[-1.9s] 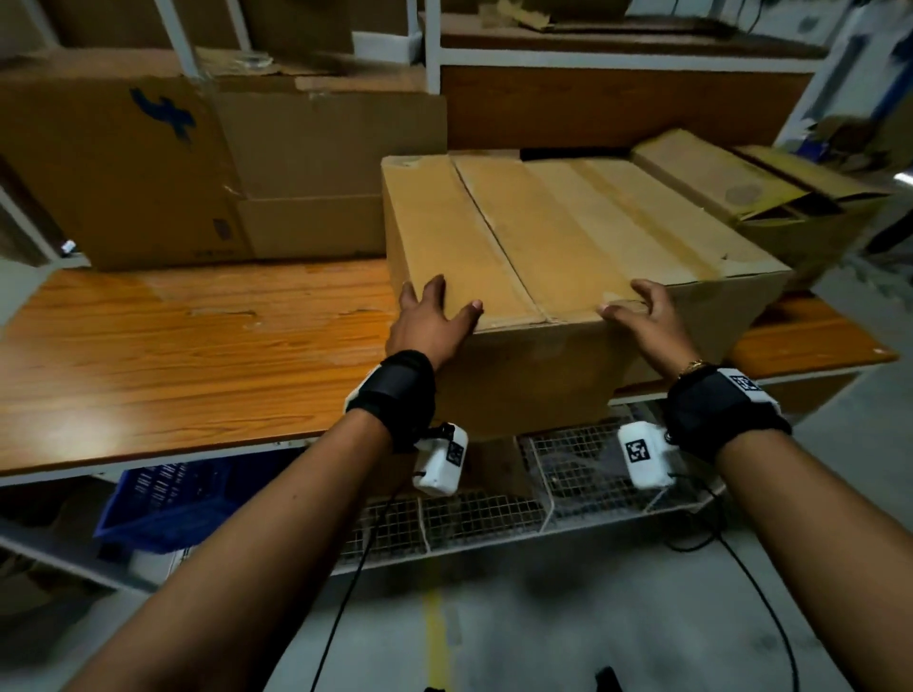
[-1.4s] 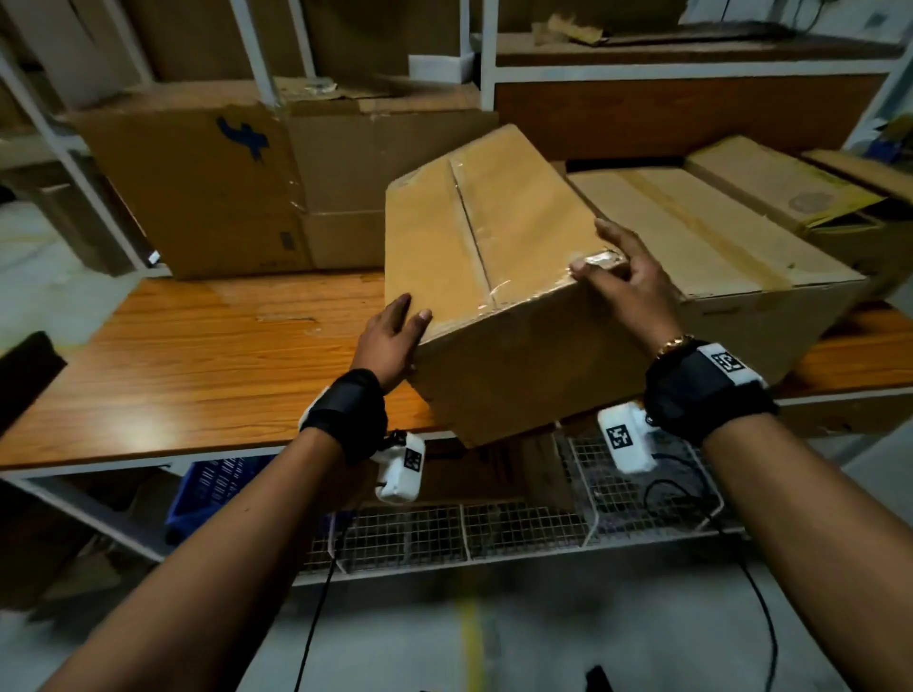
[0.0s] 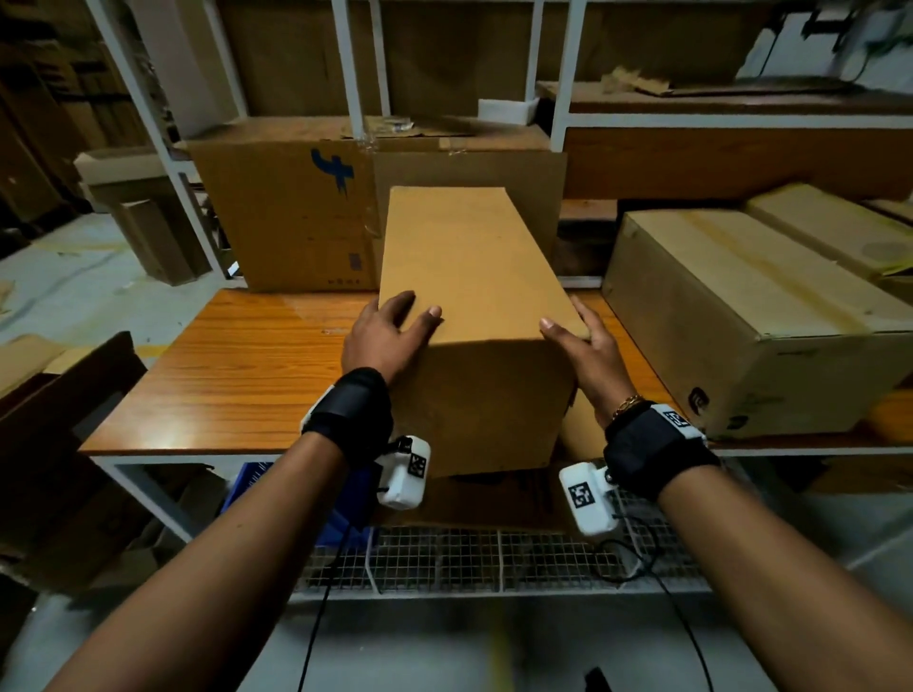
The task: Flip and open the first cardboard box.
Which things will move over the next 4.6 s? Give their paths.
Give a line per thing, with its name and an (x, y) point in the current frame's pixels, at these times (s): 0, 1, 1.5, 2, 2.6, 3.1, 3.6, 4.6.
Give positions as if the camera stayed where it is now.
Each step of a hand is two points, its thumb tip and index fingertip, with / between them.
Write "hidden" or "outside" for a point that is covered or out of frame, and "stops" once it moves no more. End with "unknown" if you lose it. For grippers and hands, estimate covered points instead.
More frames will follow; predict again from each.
plain brown cardboard box: (475, 325) (470, 329) (456, 334) (441, 327) (419, 335) (428, 337) (422, 338) (444, 342)
left hand: (435, 306)/(409, 292) (372, 336)/(355, 318) (369, 343)/(352, 323) (380, 311)/(357, 262) (392, 354)/(373, 358) (388, 360)/(367, 371) (390, 357)/(368, 362) (333, 307)/(361, 325)
right hand: (546, 319)/(572, 293) (394, 375)/(410, 332) (432, 333)/(450, 330) (352, 386)/(339, 363) (395, 357)/(426, 360) (462, 372)/(496, 375) (445, 347)/(487, 344) (527, 327)/(544, 320)

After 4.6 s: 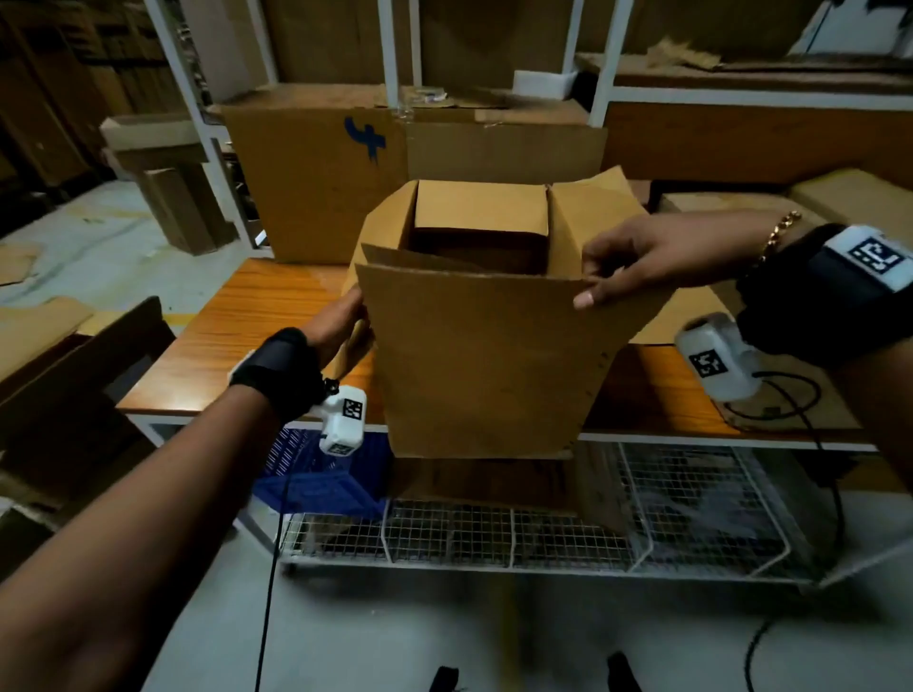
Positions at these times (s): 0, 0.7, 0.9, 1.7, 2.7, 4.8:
plain brown cardboard box: (488, 314) (490, 321) (483, 322) (462, 339) (471, 359) (448, 335)
left hand: (375, 275)/(400, 295) (432, 372)/(408, 353) (430, 373)/(406, 356) (399, 321)/(380, 297) (417, 254)/(405, 223) (375, 234)/(368, 237)
right hand: (580, 300)/(593, 295) (569, 392)/(580, 342) (567, 391)/(581, 345) (530, 337)/(558, 327) (451, 267)/(469, 241) (456, 215)/(463, 179)

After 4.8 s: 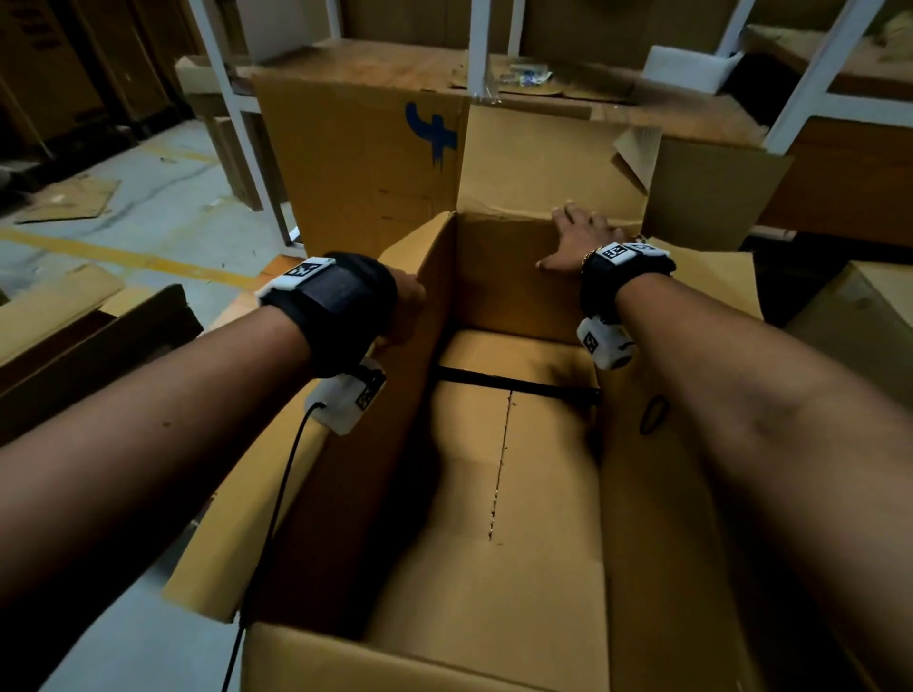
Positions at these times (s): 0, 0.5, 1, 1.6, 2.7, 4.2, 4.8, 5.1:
plain brown cardboard box: (499, 442) (510, 433) (521, 470) (503, 470) (506, 455) (341, 380) (353, 338) (353, 335)
right hand: (538, 264)/(557, 210) (561, 284)/(584, 234) (591, 448)/(607, 392) (537, 342)/(571, 276) (623, 383)/(640, 340) (366, 561)/(376, 450) (347, 446)/(355, 368) (328, 426)/(386, 349)

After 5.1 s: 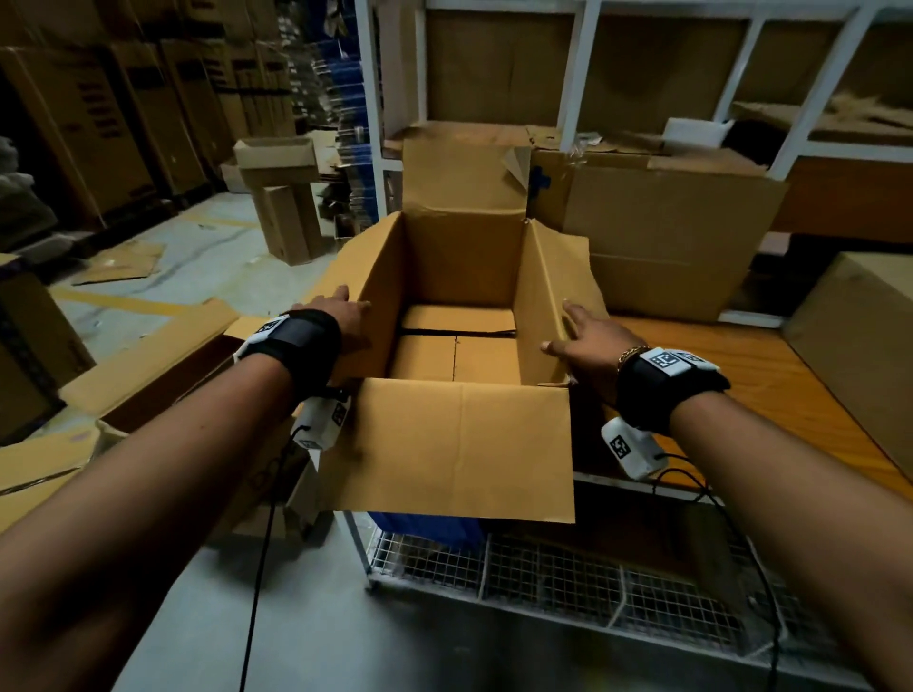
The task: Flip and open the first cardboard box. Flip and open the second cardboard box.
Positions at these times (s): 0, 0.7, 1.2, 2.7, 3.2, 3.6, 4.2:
plain brown cardboard box: (456, 335) (505, 339) stops
taped cardboard box with hazard label: (860, 342) (860, 342) (860, 342) outside outside outside outside
left hand: (370, 341)/(370, 300) (806, 313)/(746, 289) outside outside outside/(907, 363) outside/(871, 332) (895, 374)/(851, 354)
right hand: (545, 341)/(567, 297) (840, 376)/(866, 331) outside outside outside outside outside

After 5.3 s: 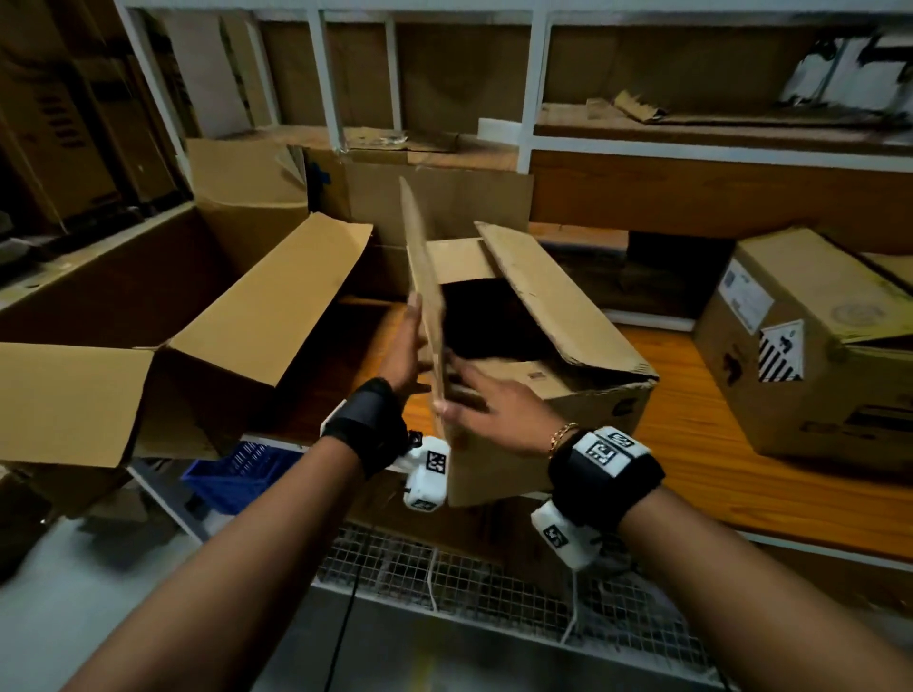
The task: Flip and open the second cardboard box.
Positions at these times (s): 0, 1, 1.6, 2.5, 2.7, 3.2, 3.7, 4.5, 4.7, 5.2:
taped cardboard box with hazard label: (521, 357) (498, 360) (493, 366) (500, 362) (509, 368) (514, 371) (506, 386) (503, 380) (495, 380) (494, 410)
left hand: (415, 295)/(445, 311) (468, 388)/(447, 387) (471, 373)/(440, 375) (502, 358)/(469, 346) (481, 291)/(454, 296) (463, 312)/(478, 327) (486, 444)/(447, 393) (451, 359)/(423, 347) (440, 335)/(417, 319) (416, 350)/(408, 311)
right hand: (437, 406)/(447, 349) (548, 363)/(562, 329) (624, 367)/(617, 374) (630, 366)/(619, 374) (627, 364)/(617, 369) (615, 377)/(603, 374) (586, 436)/(603, 412) (560, 346)/(578, 342) (518, 305)/(538, 292) (462, 323)/(483, 299)

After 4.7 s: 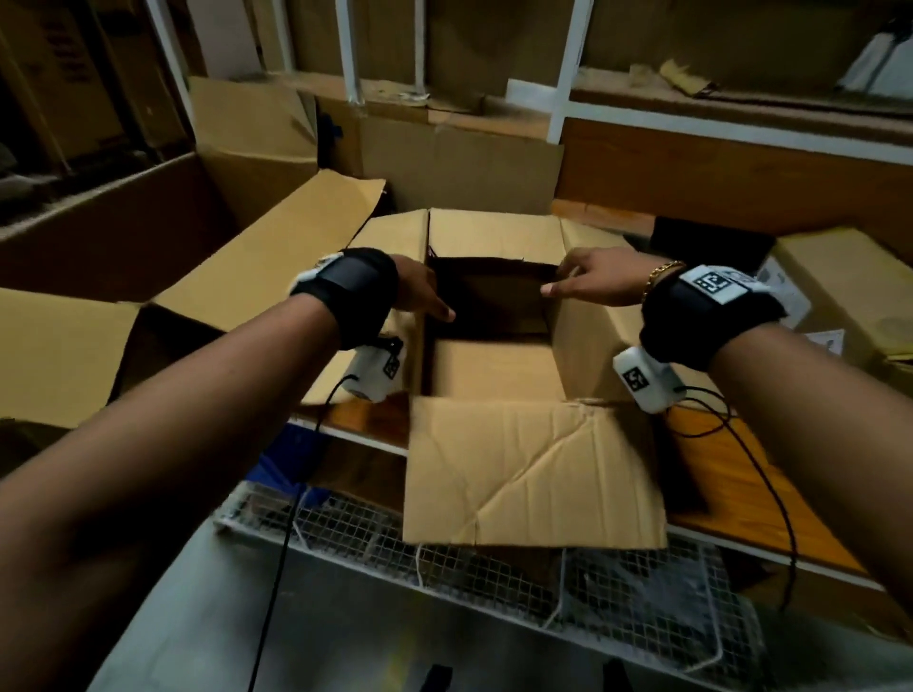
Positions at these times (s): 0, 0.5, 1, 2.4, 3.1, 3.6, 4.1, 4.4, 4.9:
taped cardboard box with hazard label: (506, 368) (502, 398) (490, 390) (483, 388) (487, 412) (481, 389) (439, 335) (351, 231) (51, 73)
left hand: (451, 315)/(427, 295) (423, 328)/(418, 285) (411, 329)/(401, 266) (412, 341)/(386, 288) (379, 433)/(345, 385) (388, 415)/(370, 368) (315, 351)/(288, 284) (173, 261)/(123, 172) outside
right hand: (539, 289)/(562, 276) (475, 302)/(498, 278) (490, 270)/(513, 235) (598, 349)/(610, 323) (592, 473)/(615, 437) (568, 450)/(603, 408) (548, 377)/(595, 327) (474, 278)/(536, 225) (206, 136)/(306, 90)

